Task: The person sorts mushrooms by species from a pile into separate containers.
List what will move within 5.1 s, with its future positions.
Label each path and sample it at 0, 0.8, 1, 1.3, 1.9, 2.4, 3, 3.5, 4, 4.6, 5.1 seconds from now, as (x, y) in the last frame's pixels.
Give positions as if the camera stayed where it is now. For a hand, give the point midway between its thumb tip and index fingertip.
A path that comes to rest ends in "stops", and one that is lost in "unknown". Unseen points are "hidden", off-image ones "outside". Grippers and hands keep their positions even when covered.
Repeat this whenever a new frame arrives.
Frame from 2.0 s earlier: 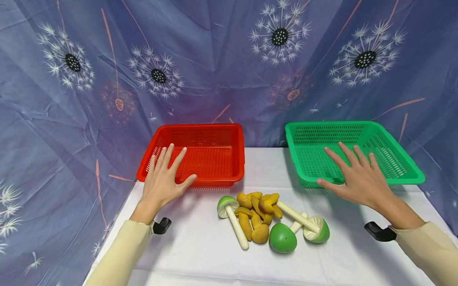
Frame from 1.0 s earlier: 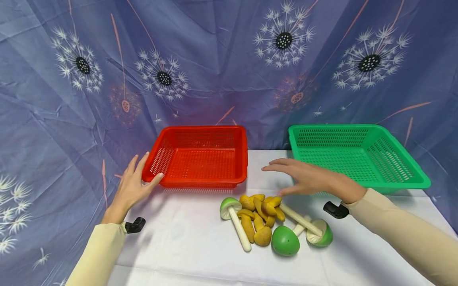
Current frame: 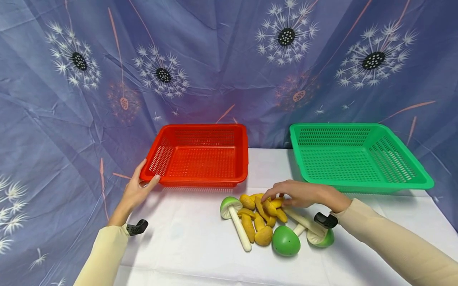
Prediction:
small bright yellow mushroom: (272, 205) (271, 202) (271, 198) (267, 182) (260, 154) (247, 136) (227, 127) (204, 129) (194, 135) (195, 138) (193, 151)
right hand: (277, 203) (278, 201) (278, 197) (273, 184) (264, 156) (252, 137) (230, 126) (209, 129) (198, 135) (199, 137) (195, 136)

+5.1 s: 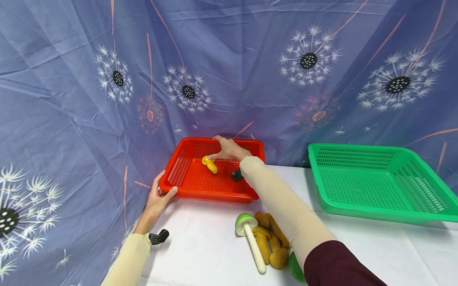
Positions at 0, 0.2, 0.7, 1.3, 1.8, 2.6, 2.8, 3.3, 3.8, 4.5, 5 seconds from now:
yellow mushroom with tapered stem: (293, 228) (293, 228) (293, 228) (293, 228) (293, 228) (293, 228) (293, 228) (293, 228) (294, 226) (278, 185) (252, 167)
right hand: (214, 148) (213, 146) (204, 146) (203, 166) (236, 196) (288, 222) (292, 226) (295, 230) (296, 229) (279, 187) (253, 168)

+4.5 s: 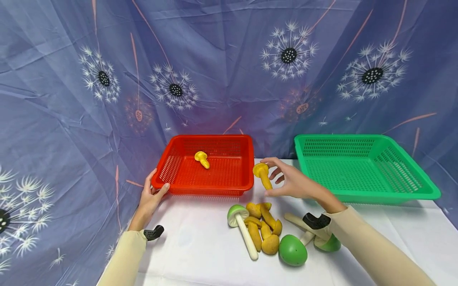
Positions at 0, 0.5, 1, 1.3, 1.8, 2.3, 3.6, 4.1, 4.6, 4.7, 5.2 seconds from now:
yellow mushroom with tapered stem: (263, 175) (238, 159) (229, 156) (209, 178) stops
yellow mushroom with curved stem: (270, 219) (270, 219) (270, 219) (270, 219) (270, 219) (270, 219) (270, 219) (269, 216) (267, 205) (264, 200) (240, 166)
right hand: (266, 178) (241, 161) (231, 159) (231, 157) (235, 159) (247, 177) (271, 219) (271, 219) (269, 207) (266, 200) (241, 168)

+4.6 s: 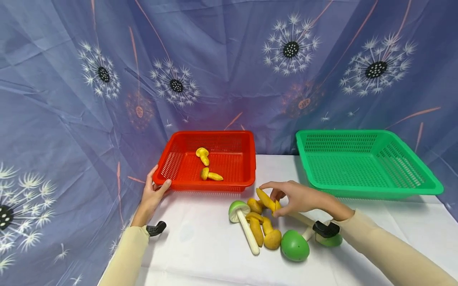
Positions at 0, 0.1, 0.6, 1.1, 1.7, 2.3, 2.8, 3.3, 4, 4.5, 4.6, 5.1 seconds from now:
yellow mushroom with curved stem: (269, 202) (266, 196) (241, 163) (231, 155) (230, 153) (222, 169) stops
right hand: (270, 203) (267, 197) (243, 164) (232, 155) (232, 153) (235, 153) (247, 159) (267, 171) (267, 201) (262, 207) stops

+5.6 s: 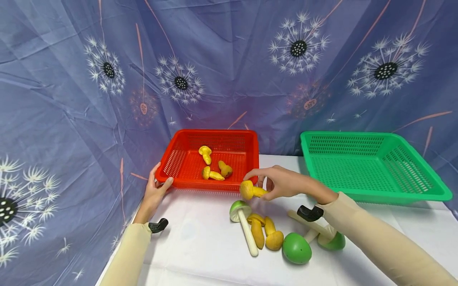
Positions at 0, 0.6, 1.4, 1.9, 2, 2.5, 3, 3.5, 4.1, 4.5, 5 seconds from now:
yellow mushroom with ochre cap: (251, 191) (239, 157) (238, 172) stops
right hand: (257, 190) (243, 159) (240, 156) (241, 158) (242, 159) (247, 172) (261, 203) (272, 226) (273, 233) (273, 232) (275, 227)

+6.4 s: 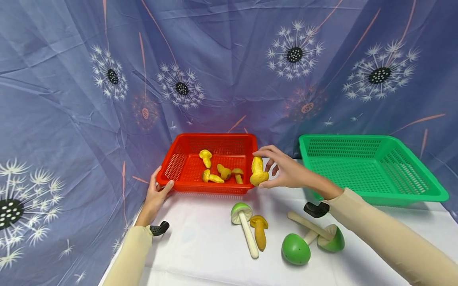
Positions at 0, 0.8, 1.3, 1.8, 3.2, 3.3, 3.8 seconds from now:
plump yellow mushroom with round cap: (258, 172) (236, 155) (232, 153) (231, 152) (238, 178) stops
right hand: (260, 171) (238, 154) (233, 151) (233, 150) (245, 167) (248, 171) (266, 190)

